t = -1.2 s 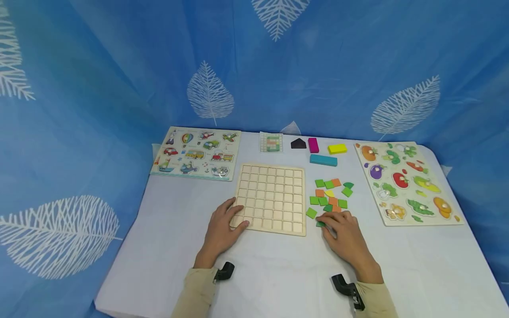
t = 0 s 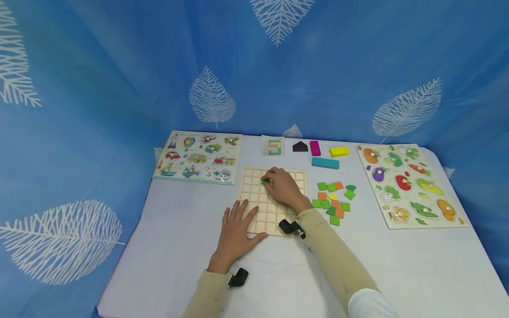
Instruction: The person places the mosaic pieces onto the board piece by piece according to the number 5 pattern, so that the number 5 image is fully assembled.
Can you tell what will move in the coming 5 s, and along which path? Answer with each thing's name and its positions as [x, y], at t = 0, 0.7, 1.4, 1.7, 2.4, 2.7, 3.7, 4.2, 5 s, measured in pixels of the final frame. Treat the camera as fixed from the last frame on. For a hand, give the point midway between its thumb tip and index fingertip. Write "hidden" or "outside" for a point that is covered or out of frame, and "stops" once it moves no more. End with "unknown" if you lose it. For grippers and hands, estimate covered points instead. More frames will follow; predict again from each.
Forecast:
orange square tile: [340, 213] [340, 213] [340, 213] [340, 214] [340, 215] [339, 212] [264, 189] stops
right hand: [265, 182] [263, 182] [288, 194] [334, 210] [345, 220] [341, 215] [264, 192] [264, 193] [330, 203]

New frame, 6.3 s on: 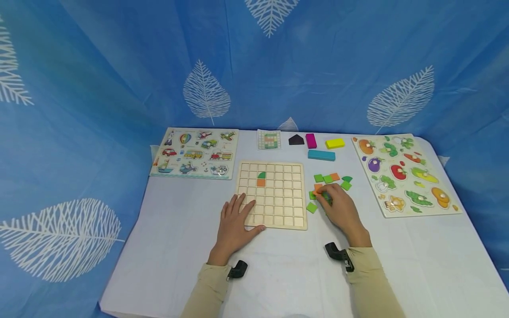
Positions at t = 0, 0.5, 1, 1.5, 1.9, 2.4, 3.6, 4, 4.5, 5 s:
orange square tile: [318, 191] [265, 190] [261, 191] stops
orange square tile: [318, 186] [318, 186] [318, 186] [317, 185] [317, 184] [316, 183] [272, 190] [269, 191] stops
right hand: [320, 195] [267, 195] [262, 196] [304, 189] [312, 185] [317, 184] [273, 192] [269, 193] [293, 189] [337, 179]

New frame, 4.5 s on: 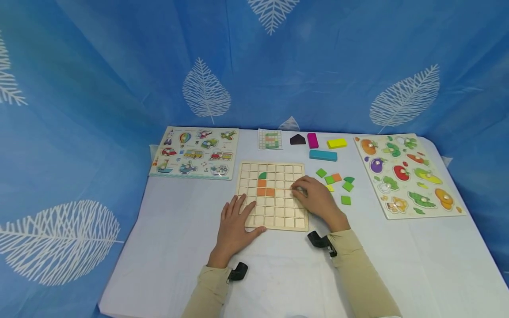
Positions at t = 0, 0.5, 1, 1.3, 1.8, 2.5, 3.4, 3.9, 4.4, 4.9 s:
orange square tile: [336, 178] [336, 179] [336, 182] [315, 188] [285, 194] [280, 194] stops
right hand: [295, 190] [339, 179] [339, 183] [317, 188] [285, 197] [281, 197] [341, 201] [347, 200] stops

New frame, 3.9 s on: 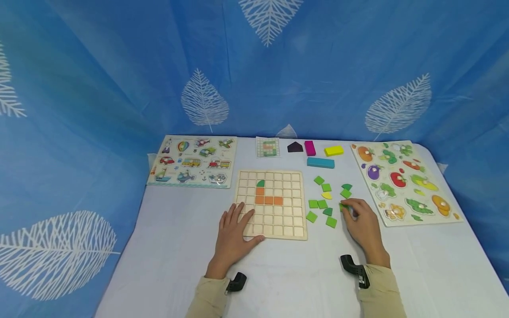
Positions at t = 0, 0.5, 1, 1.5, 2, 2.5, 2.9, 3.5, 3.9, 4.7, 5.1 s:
light green square tile: [344, 207] [344, 207] [344, 207] [344, 207] [344, 207] [344, 207] [344, 207] [343, 208] [343, 205] [270, 184] [269, 184]
right hand: [345, 207] [345, 206] [345, 208] [345, 208] [346, 208] [349, 208] [350, 208] [349, 209] [345, 205] [270, 186] [269, 187]

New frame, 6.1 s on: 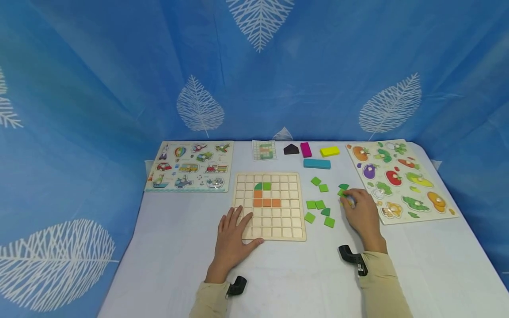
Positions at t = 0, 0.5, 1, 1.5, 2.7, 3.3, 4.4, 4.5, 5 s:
light green square tile: [342, 193] [336, 194] [320, 188] [276, 186] stops
light green square tile: [323, 188] [323, 188] [323, 188] [323, 188] hidden [326, 192] [284, 186] stops
yellow quarter-circle tile: [326, 200] [326, 200] [326, 200] [326, 200] [326, 200] [326, 200] [326, 200] [326, 200] [339, 201]
right hand: [347, 196] [339, 197] [323, 191] [278, 187] [315, 189] [328, 193] [289, 188] [294, 189] [346, 202]

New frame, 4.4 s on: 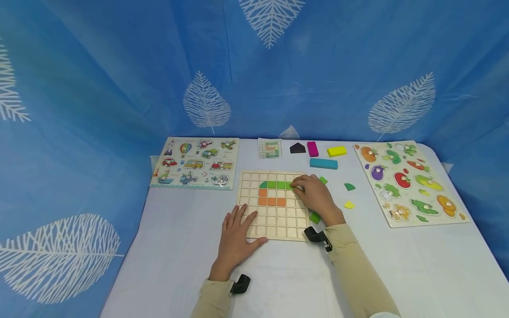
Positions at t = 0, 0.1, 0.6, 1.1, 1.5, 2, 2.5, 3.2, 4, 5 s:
yellow quarter-circle tile: [349, 205] [349, 205] [348, 205] [343, 203] [348, 203] [348, 202] [311, 199] [290, 203] stops
light green square tile: [335, 223] [335, 223] [335, 223] [335, 223] [335, 223] [335, 223] [335, 223] [335, 223] [336, 222] [295, 213]
right hand: [294, 188] [300, 188] [353, 204] [347, 204] [352, 201] [349, 201] [311, 199] [289, 204] [337, 226] [296, 217]

